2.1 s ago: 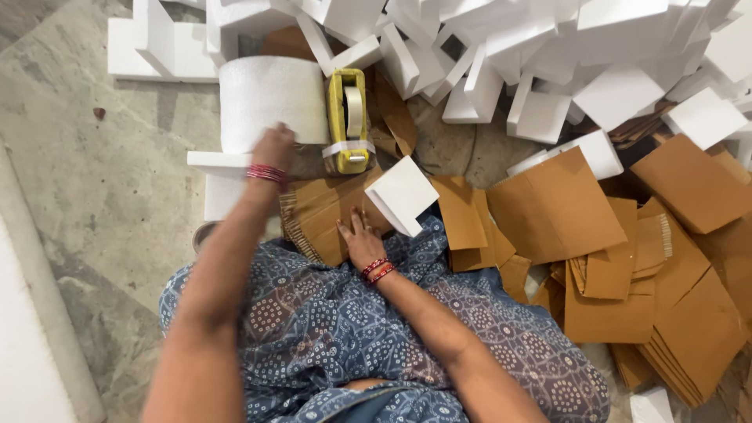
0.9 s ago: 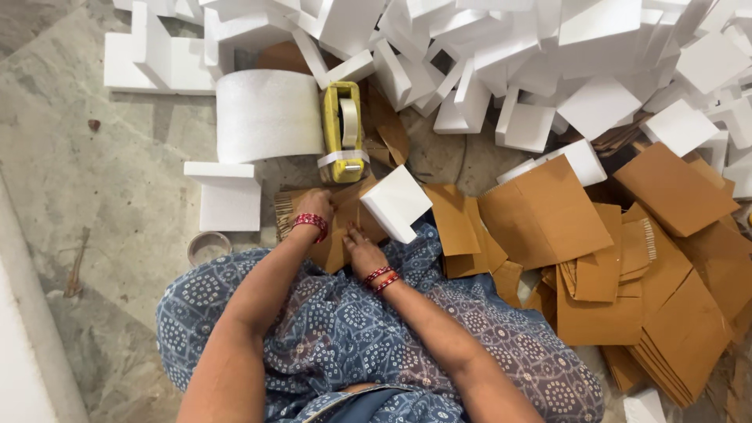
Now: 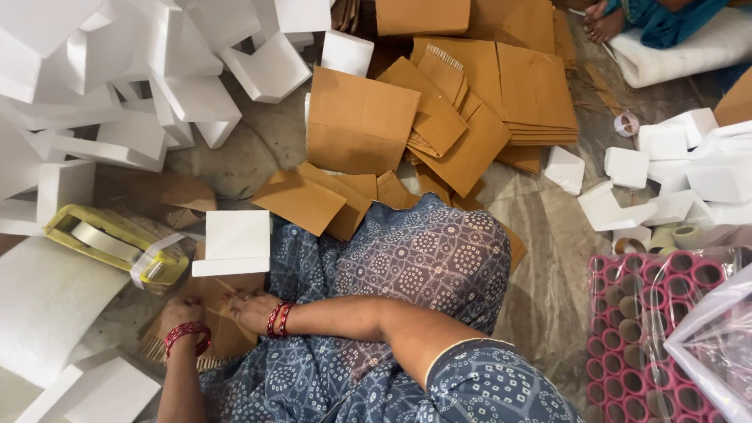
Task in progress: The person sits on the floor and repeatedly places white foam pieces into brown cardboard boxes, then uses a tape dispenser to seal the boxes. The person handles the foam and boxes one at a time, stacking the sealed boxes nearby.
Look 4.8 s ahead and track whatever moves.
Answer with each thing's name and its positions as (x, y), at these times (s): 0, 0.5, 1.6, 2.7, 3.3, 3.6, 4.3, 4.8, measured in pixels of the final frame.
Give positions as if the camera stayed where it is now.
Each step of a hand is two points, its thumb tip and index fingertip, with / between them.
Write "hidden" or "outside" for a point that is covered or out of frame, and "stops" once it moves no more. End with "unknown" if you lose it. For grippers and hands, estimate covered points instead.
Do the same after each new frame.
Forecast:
white L-shaped foam piece: (235, 242) (235, 242) (218, 252) (187, 297) (175, 314) (174, 320) (193, 316) (178, 320)
long brown cardboard sheet: (217, 308) (213, 323) (186, 312) (146, 347) (141, 354) (139, 360) (157, 354) hidden
left hand: (197, 299)/(194, 302) (110, 334)/(131, 353) (169, 338)/(154, 337) (125, 367)/(110, 369) (115, 379)/(101, 376) (120, 374)/(102, 372) (168, 341)/(127, 337) (139, 345)/(104, 341)
right hand: (236, 313)/(232, 306) (236, 317)/(226, 305) (181, 267)/(187, 248) (161, 294)/(173, 281) (145, 317)/(158, 298) (141, 325)/(157, 303) (186, 297)/(186, 296) (223, 306)/(221, 286)

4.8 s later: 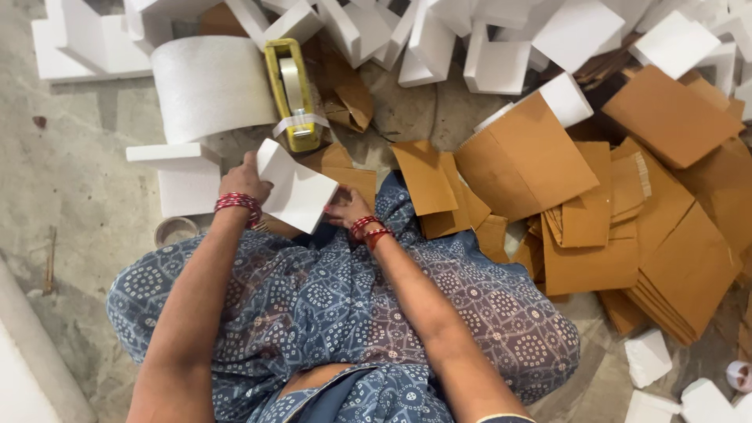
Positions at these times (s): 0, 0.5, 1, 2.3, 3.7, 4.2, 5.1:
white L-shaped foam piece: (294, 188) (293, 189) (316, 186) (315, 181) (312, 164) (316, 165) (307, 165)
folded brown cardboard piece: (425, 177) (425, 177) (425, 177) (315, 205) (310, 199) (311, 202) (301, 203)
left hand: (270, 183)/(254, 159) (274, 184)/(258, 157) (292, 168)/(305, 150) (321, 166)/(321, 157) (284, 179)/(292, 150) (292, 177)/(303, 151) (287, 176)/(299, 159)
right hand: (327, 208)/(334, 191) (319, 204)/(321, 202) (357, 200)/(356, 200) (328, 198)/(336, 184) (316, 171)/(314, 145) (322, 152)/(322, 138) (322, 198)/(326, 199)

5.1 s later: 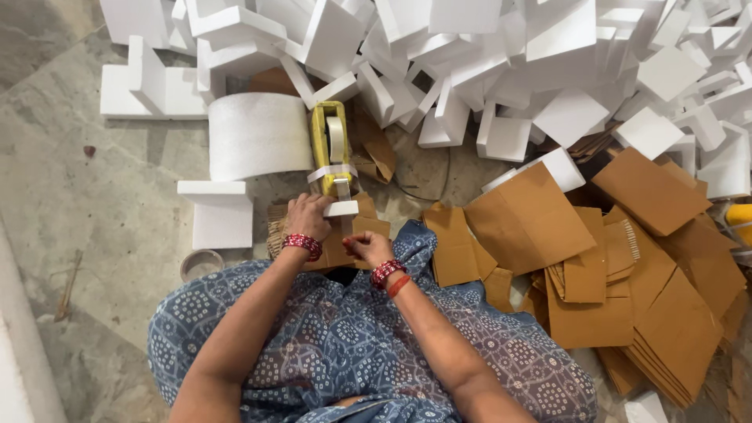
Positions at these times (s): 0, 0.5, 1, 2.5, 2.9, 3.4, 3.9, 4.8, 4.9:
white L-shaped foam piece: (341, 209) (340, 212) (341, 214) (345, 209) (354, 208) (351, 209) (364, 208) (356, 213) (357, 216)
folded brown cardboard piece: (331, 243) (334, 244) (337, 244) (338, 244) (351, 245) (357, 246) (353, 240) (362, 249) (362, 251)
left hand: (322, 218)/(334, 203) (323, 220)/(335, 204) (324, 221)/(334, 204) (322, 219)/(332, 206) (335, 218)/(330, 197) (346, 220)/(341, 200) (347, 219)/(344, 200) (344, 224)/(346, 209) (341, 226)/(346, 212)
right hand: (346, 241)/(348, 243) (355, 221)/(358, 213) (341, 184)/(340, 190) (343, 220)/(351, 202) (369, 209)/(368, 176) (347, 177)/(352, 179) (350, 235)/(350, 236) (349, 180)/(354, 183) (342, 179)/(347, 187)

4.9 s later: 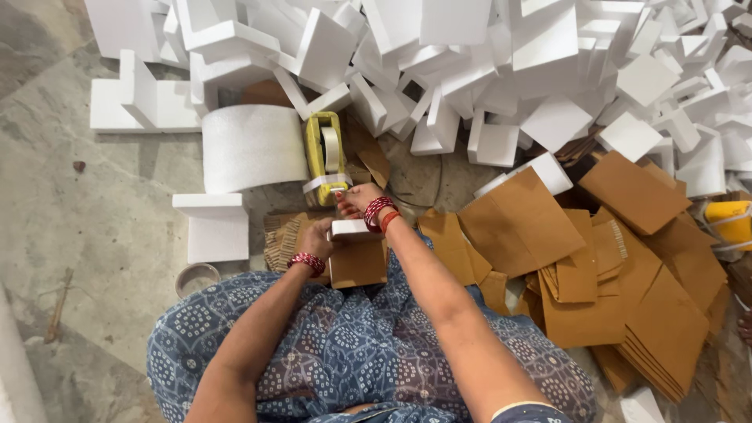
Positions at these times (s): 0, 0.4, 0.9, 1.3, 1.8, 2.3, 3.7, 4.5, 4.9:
white L-shaped foam piece: (351, 228) (351, 230) (350, 234) (349, 233) (370, 214) (339, 219) (337, 221) (338, 230) (341, 230)
folded brown cardboard piece: (357, 262) (360, 264) (360, 266) (360, 265) (345, 262) (328, 259) (329, 255) (332, 263) (334, 262)
left hand: (336, 239)/(340, 224) (348, 242)/(343, 226) (331, 232)/(339, 216) (334, 234)/(340, 224) (345, 222)/(333, 207) (320, 229)/(333, 212) (316, 234)/(328, 219) stops
right hand: (336, 192)/(341, 200) (337, 202)/(341, 208) (345, 226)/(354, 218) (350, 243)/(348, 222) (390, 223)/(402, 225) (358, 194)/(361, 196) (355, 216)/(357, 215) (335, 211)/(338, 215) (345, 221)/(350, 207)

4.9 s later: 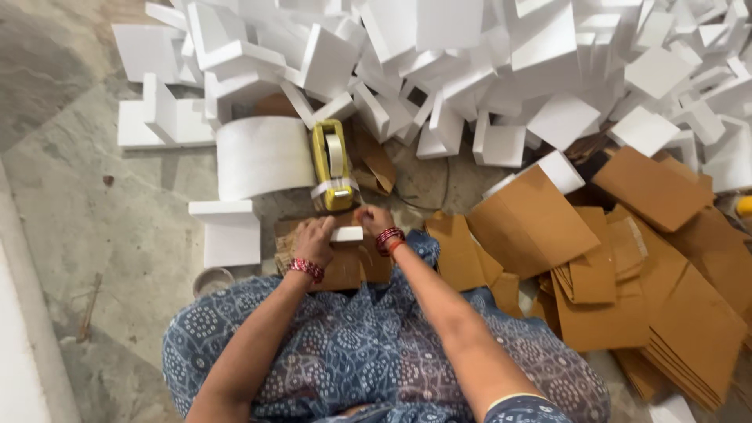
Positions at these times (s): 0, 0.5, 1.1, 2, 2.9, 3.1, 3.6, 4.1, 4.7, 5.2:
white L-shaped foam piece: (345, 235) (335, 233) (350, 225) (362, 233) (357, 235) (358, 235) (357, 240) (355, 240) (359, 233) (358, 232)
folded brown cardboard piece: (340, 267) (333, 267) (357, 260) (353, 268) (367, 266) (367, 267) (365, 272) (367, 274) (352, 254) (347, 261)
left hand: (327, 239)/(333, 228) (313, 241)/(315, 225) (348, 238)/(343, 218) (348, 247)/(348, 227) (344, 242)/(346, 232) (344, 242)/(347, 231) (333, 241)/(339, 219) (351, 249)/(340, 230) (335, 238)/(332, 225) (338, 239)/(336, 231)
right hand: (351, 227)/(356, 213) (356, 245)/(354, 226) (336, 184)/(342, 193) (349, 254)/(347, 252) (341, 202)/(343, 209) (341, 214)/(350, 215) (351, 236)/(361, 227) (357, 252)/(359, 232) (338, 182)/(343, 185) (356, 250)/(358, 250)

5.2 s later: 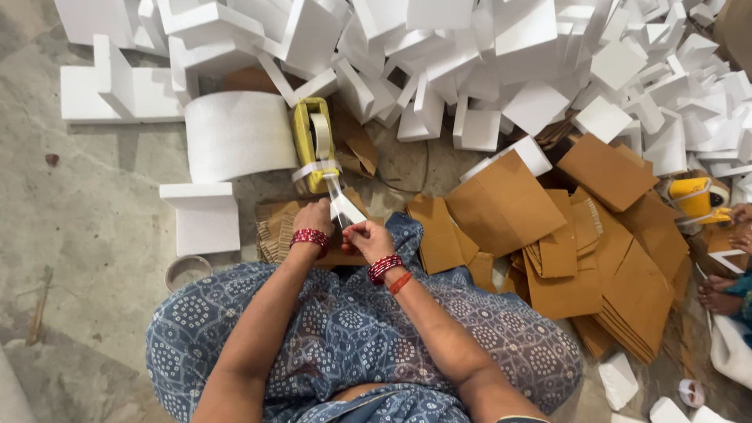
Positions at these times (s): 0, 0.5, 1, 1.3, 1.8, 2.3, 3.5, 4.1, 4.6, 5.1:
white L-shaped foam piece: (348, 211) (352, 217) (352, 215) (352, 231) (357, 233) (356, 249) (375, 267) (360, 247) hidden hidden
folded brown cardboard piece: (337, 241) (346, 229) (345, 227) (346, 250) (349, 251) (341, 252) hidden hidden hidden hidden
left hand: (328, 219)/(325, 211) (332, 228)/(325, 207) (332, 223)/(321, 213) (331, 232)/(323, 222) (337, 237)/(328, 224) (334, 233)/(337, 230) (373, 255)/(379, 248) (354, 245)/(350, 229) (314, 215)/(302, 201) (313, 237)/(296, 215)
right hand: (348, 230)/(348, 230) (338, 242)/(337, 237) (321, 251)/(327, 250) (339, 192)/(341, 193) (328, 188)/(329, 194) (335, 219)/(344, 214) (379, 242)/(390, 213) (356, 247)/(356, 228) (705, 68)/outside (396, 135)/(399, 101)

